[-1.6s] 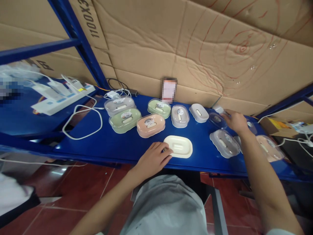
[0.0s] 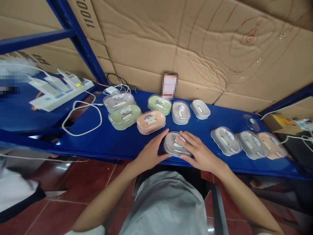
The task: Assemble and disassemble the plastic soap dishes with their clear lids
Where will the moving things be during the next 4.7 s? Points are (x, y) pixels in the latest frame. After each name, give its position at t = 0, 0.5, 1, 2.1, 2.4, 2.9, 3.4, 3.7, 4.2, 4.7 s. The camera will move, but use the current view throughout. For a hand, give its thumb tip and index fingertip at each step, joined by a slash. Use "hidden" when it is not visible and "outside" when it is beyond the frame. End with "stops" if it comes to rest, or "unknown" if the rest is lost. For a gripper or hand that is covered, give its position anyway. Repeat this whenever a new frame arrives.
gray slotted soap tray: (177, 144) (178, 145) (182, 145) (182, 144) (199, 125) (201, 118) stops
clear lid with sticker: (177, 142) (178, 142) (182, 143) (183, 142) (199, 123) (201, 116) stops
gray slotted soap tray: (201, 109) (201, 109) (201, 109) (201, 109) (201, 109) (201, 109) (214, 106) (187, 132) (177, 144) (177, 143)
clear lid with sticker: (251, 123) (251, 123) (251, 123) (251, 123) (251, 123) (251, 123) (251, 123) (251, 123) (251, 121) (236, 112)
left hand: (170, 154)/(168, 130) (171, 154)/(172, 133) (171, 154)/(175, 136) (171, 153)/(174, 137) (170, 153)/(175, 140) (170, 153)/(174, 144) (170, 152)/(174, 145) (172, 154)/(175, 137) (169, 154)/(177, 145) (170, 153)/(174, 147)
right hand: (182, 156)/(177, 138) (180, 158)/(174, 142) (182, 156)/(180, 138) (184, 156)/(184, 141) (197, 130)/(201, 121) (213, 111)/(211, 106) (218, 111)/(217, 110) (195, 147)/(190, 141) (237, 112)/(239, 115) (246, 117)/(238, 109)

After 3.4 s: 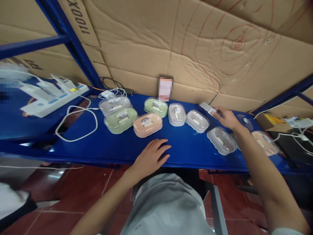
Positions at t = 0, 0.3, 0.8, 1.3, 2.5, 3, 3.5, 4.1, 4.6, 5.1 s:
gray slotted soap tray: (207, 108) (182, 134) (173, 146) (174, 145) (174, 147) (171, 140) (178, 140) (189, 138) stops
clear lid with sticker: (245, 121) (245, 121) (244, 120) (228, 112) (174, 145) (171, 138) (178, 138) (189, 136) stops
peach slotted soap tray: (266, 143) (266, 143) (266, 143) (266, 143) (266, 143) (266, 143) (236, 122) (227, 115) (226, 114) (221, 117)
clear lid with sticker: (267, 141) (267, 141) (267, 141) (267, 141) (267, 141) (267, 141) (237, 120) (229, 113) (229, 109) (234, 107)
gray slotted soap tray: (245, 144) (245, 144) (245, 144) (245, 144) (245, 144) (245, 144) (224, 127) (215, 123) stops
clear lid with sticker: (247, 142) (247, 142) (247, 142) (247, 142) (247, 142) (247, 142) (226, 125) (217, 121) stops
left hand: (167, 155)/(171, 147) (169, 156)/(171, 139) (166, 156)/(174, 147) (167, 155)/(170, 149) (168, 156)/(170, 145) (165, 150)/(166, 139) (172, 152)/(176, 139) (188, 125)/(187, 115) (189, 133)/(191, 130) (182, 135)/(188, 130)
right hand: (212, 112)/(212, 111) (191, 148)/(186, 142) (230, 113)/(232, 115) (238, 117)/(231, 110) (183, 158)/(175, 150) (252, 148)/(262, 138) (237, 131)/(235, 122) (227, 123)/(224, 116) (223, 115)/(227, 113) (233, 115)/(235, 114)

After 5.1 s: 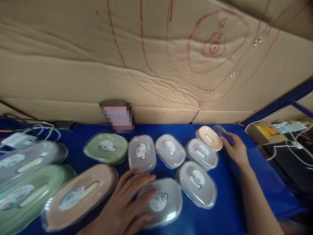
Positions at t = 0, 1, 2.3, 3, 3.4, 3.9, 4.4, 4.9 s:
clear lid with sticker: (170, 148) (170, 148) (170, 148) (170, 148) (170, 148) (168, 153) (173, 143) (179, 131)
peach slotted soap tray: (209, 138) (207, 136) (183, 129) stops
gray slotted soap tray: (202, 154) (202, 154) (202, 154) (195, 150) (207, 131) (210, 131) stops
clear lid with sticker: (203, 151) (203, 151) (205, 147) (207, 143) stops
left hand: (147, 210)/(157, 194) (157, 227)/(164, 209) (158, 227)/(165, 209) (156, 226)/(166, 208) (154, 224)/(164, 208) (155, 221)/(164, 203) stops
right hand: (223, 137)/(224, 133) (209, 144)/(206, 137) (206, 156)/(205, 141) (203, 158)/(197, 149) (207, 149)/(203, 144) (170, 162)/(166, 148) (175, 159)/(170, 140) (173, 169)/(164, 155)

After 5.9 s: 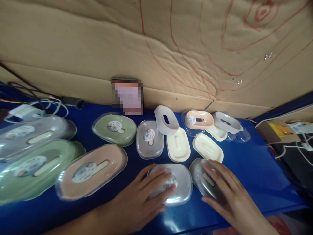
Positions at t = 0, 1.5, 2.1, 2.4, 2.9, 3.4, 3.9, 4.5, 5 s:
gray slotted soap tray: (169, 185) (169, 184) (171, 181) (173, 183) (170, 176) (176, 114) stops
clear lid with sticker: (169, 183) (169, 182) (175, 172) (193, 121) (178, 116) hidden hidden hidden hidden
cream soap dish base: hidden hidden hidden hidden (169, 197) (169, 180) (189, 124) (153, 142) (153, 142)
gray slotted soap tray: (208, 180) (198, 135) stops
clear lid with sticker: (209, 178) (223, 147) stops
gray slotted soap tray: (150, 139) (150, 139) (150, 139) (150, 139) (150, 139) (150, 139) (150, 139) (159, 182) (167, 178)
clear lid with sticker: (149, 136) (149, 136) (149, 136) (149, 136) (149, 136) (149, 136) (149, 136) (158, 178) (183, 132)
left hand: (161, 201)/(175, 189) (161, 203)/(169, 174) (159, 198)/(166, 173) (160, 201)/(170, 189) (163, 199)/(167, 188) (162, 198)/(163, 194) (154, 171)/(159, 156) (152, 208)/(159, 188) (164, 205)/(169, 191)
right hand: (209, 197)/(206, 170) (180, 211)/(171, 186) (189, 191)/(179, 174) (200, 139)/(195, 127) (179, 197)/(168, 184) (184, 152)/(178, 136) (200, 140)/(190, 133) (155, 218)/(157, 175) (184, 151)/(178, 136)

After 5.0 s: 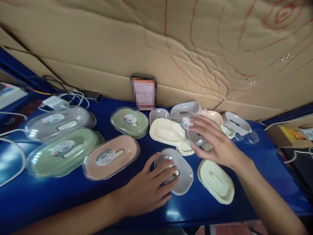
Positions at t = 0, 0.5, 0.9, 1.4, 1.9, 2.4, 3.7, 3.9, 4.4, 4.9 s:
gray slotted soap tray: (175, 172) (168, 164) (185, 160) (185, 130) (185, 130) (185, 130) (185, 130) (185, 130) (186, 119) (181, 117)
clear lid with sticker: (192, 129) (180, 114) (180, 114) (180, 114) (180, 114) (180, 114) hidden hidden hidden hidden
cream soap dish base: hidden (173, 192) (162, 180) (171, 166) (210, 121) (213, 114) stops
peach slotted soap tray: (112, 157) (112, 157) (112, 157) (112, 157) (112, 157) (119, 154) (148, 176) (152, 183) (160, 181) (163, 185)
clear lid with sticker: (107, 157) (107, 157) (107, 157) (107, 157) (107, 157) (114, 155) (164, 115) stops
left hand: (172, 194)/(178, 181) (170, 183)/(173, 180) (170, 206)/(175, 198) (167, 192)/(171, 189) (179, 170)/(185, 156) (127, 171)/(128, 153) (140, 193)/(143, 169) (142, 201)/(144, 172) (148, 198)/(155, 173) (160, 209)/(150, 177)
right hand: (194, 145)/(190, 131) (176, 197)/(171, 171) (212, 182)/(192, 178) (186, 191)/(174, 182) (218, 140)/(217, 135) (211, 159)/(209, 146) (181, 136)/(177, 118) (169, 175)/(161, 158) (197, 135)/(183, 129) (169, 216)/(158, 201)

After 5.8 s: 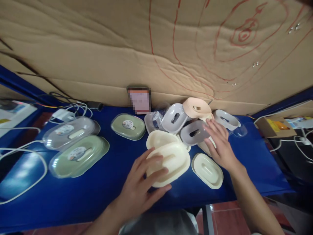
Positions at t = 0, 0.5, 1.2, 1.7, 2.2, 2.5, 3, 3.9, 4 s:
cream soap dish base: (207, 170) (217, 167) (239, 150) (237, 150) (214, 155) stops
green slotted soap tray: (128, 127) (128, 127) (128, 127) (132, 147) (128, 180) (126, 180) (139, 180) (145, 156) (145, 156)
clear lid with sticker: (128, 124) (128, 124) (128, 124) (132, 145) (122, 173) (114, 165) (109, 161) (94, 153) (94, 153)
cream soap dish base: hidden hidden hidden hidden hidden hidden (123, 186) (111, 169) (109, 172)
green soap dish with clear lid: (79, 157) (79, 157) (79, 157) (79, 157) (79, 157) (79, 157) (79, 157) (72, 187) (88, 199)
left hand: (166, 181)/(167, 172) (210, 143)/(206, 136) (168, 153)/(176, 143) (131, 157)/(136, 146) (122, 196)/(122, 178) (122, 199)/(118, 176) (114, 193)/(114, 174) (56, 213)/(37, 199) (71, 224)/(59, 207)
right hand: (205, 140)/(201, 126) (224, 181)/(218, 174) (233, 157)/(233, 151) (243, 157)/(248, 149) (147, 191)/(141, 179) (133, 198)/(129, 185) (150, 193)/(142, 183) (110, 184)/(102, 166) (103, 208)/(94, 190)

